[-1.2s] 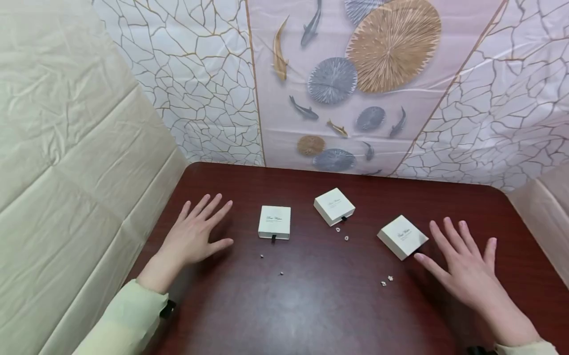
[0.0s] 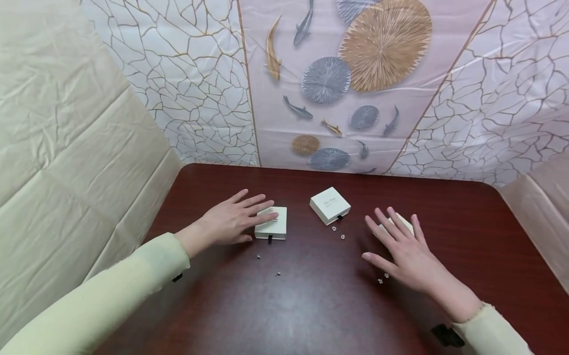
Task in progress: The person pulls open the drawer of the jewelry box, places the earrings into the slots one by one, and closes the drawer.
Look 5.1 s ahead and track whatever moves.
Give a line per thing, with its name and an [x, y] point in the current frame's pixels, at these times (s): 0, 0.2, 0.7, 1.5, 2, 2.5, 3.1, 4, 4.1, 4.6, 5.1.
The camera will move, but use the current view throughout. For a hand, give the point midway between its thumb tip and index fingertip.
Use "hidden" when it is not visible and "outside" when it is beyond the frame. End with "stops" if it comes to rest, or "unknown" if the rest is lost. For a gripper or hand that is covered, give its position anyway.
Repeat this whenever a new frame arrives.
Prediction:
left hand: [269, 227] [271, 229] [273, 226] [273, 229] [273, 228] [277, 226] [278, 223] [275, 227] [276, 227] [279, 226] [281, 228]
right hand: [370, 236] [360, 239] [346, 246] unknown

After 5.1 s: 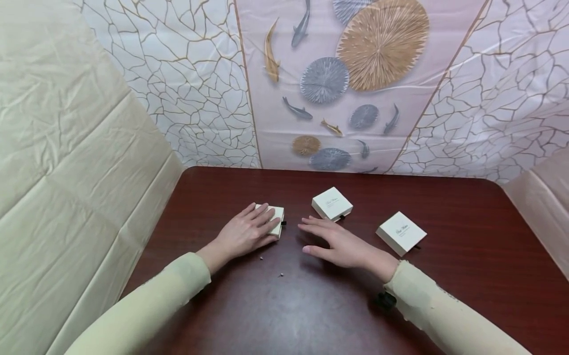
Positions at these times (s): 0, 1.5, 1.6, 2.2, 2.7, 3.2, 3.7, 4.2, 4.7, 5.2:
right hand: [306, 236] [301, 229] [299, 228] [288, 220] [285, 218] [283, 220] [283, 220] [288, 221] [295, 221] [300, 222]

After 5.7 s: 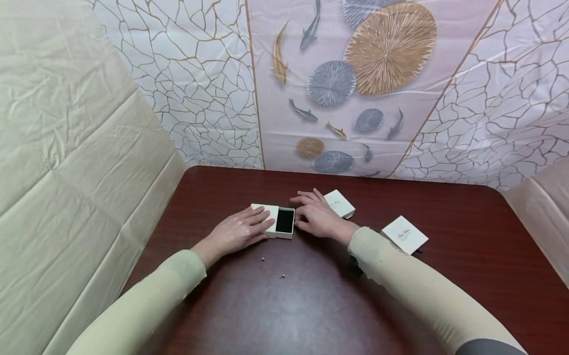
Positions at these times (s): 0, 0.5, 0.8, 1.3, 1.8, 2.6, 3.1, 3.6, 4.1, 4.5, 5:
small stud earring: [263, 258] [263, 258] [263, 258] [263, 258] [263, 258] hidden hidden hidden hidden hidden [284, 221]
right hand: [304, 223] [303, 225] [296, 235] [280, 257] [271, 261] [273, 260] [272, 264] [277, 262] [287, 244] [293, 229] [292, 218]

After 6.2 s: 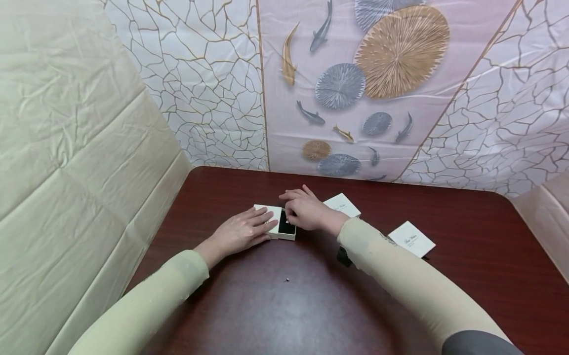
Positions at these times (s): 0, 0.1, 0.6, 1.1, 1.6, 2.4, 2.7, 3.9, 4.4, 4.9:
right hand: [296, 218] [295, 218] [296, 219] [296, 216] [295, 215] [303, 248] [301, 262] [292, 276] [291, 278] unknown

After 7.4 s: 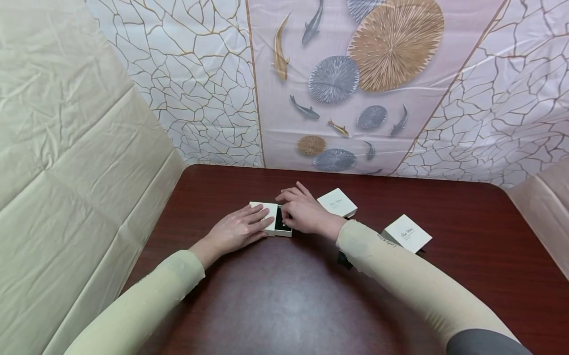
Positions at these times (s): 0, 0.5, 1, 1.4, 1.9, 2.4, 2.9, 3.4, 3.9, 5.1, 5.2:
right hand: [293, 221] [295, 215] [304, 218] [303, 221] [302, 221] [299, 220] [296, 220] [292, 221] [288, 221] [313, 216] [320, 215]

